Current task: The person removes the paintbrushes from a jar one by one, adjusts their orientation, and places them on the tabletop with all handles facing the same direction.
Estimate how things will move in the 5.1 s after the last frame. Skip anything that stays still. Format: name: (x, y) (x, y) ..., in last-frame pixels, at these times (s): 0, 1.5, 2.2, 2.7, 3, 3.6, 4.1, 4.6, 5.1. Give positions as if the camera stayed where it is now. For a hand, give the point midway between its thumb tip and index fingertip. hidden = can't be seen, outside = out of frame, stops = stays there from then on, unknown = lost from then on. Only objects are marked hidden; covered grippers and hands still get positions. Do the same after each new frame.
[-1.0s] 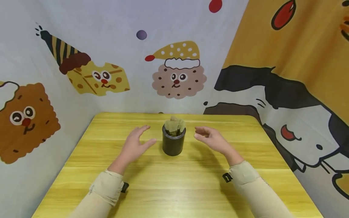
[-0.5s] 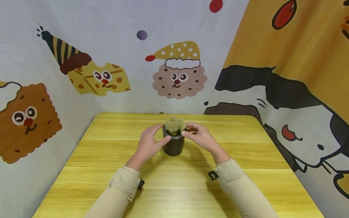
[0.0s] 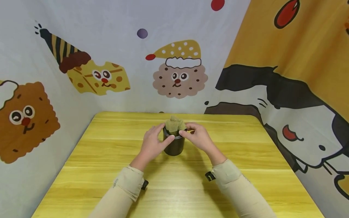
narrow orange-handled paintbrush: hidden (189, 119) (203, 125) (196, 140) (192, 143) (191, 148) stops
right hand: (182, 132) (198, 115) (210, 115) (200, 127) (195, 132) (192, 137) (192, 134) stops

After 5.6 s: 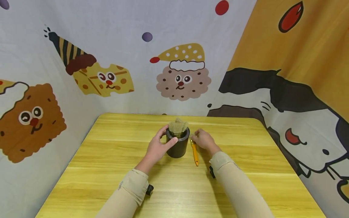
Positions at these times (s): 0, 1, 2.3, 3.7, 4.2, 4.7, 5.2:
narrow orange-handled paintbrush: hidden hidden hidden (186, 124) (190, 122) (196, 120) (204, 121)
right hand: (194, 136) (196, 133) (185, 131) (189, 123) (196, 117) (204, 114) (214, 114)

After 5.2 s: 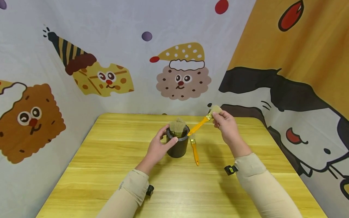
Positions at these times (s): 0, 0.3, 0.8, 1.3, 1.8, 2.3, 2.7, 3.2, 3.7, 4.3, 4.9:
narrow orange-handled paintbrush: (204, 121) (211, 128) (206, 144) (204, 150) (200, 149) stops
right hand: (214, 114) (215, 114) (205, 129) (204, 137) (203, 137) (202, 137) (202, 137) (202, 137) (202, 136) (202, 136) (203, 128)

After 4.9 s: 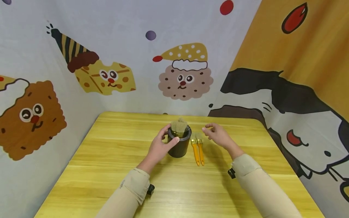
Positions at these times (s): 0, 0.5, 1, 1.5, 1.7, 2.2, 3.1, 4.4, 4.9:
wide orange-handled paintbrush: hidden hidden hidden hidden hidden hidden (181, 128) (195, 120) (208, 120)
right hand: (204, 128) (190, 129) (186, 131) (183, 130) (181, 130) (181, 133) (183, 128) (206, 116) (219, 119)

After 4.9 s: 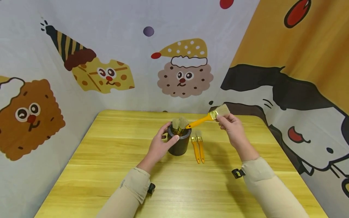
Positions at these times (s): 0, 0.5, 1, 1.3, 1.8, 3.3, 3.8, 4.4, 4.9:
wide orange-handled paintbrush: (208, 117) (219, 123) (217, 140) (218, 144) (216, 147) (209, 146) (209, 146) (210, 148) (208, 150)
right hand: (219, 117) (228, 122) (221, 130) (220, 132) (217, 138) (211, 137) (212, 138) (212, 139) (213, 135)

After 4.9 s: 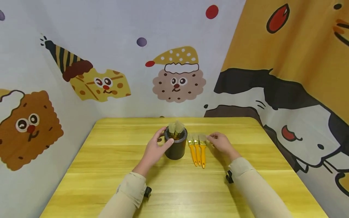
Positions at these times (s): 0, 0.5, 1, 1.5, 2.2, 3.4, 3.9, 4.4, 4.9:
medium orange-handled paintbrush: hidden hidden (176, 129) (180, 128) (213, 104) (211, 150) stops
right hand: (208, 137) (182, 130) (174, 133) (180, 127) (215, 96) (212, 144) stops

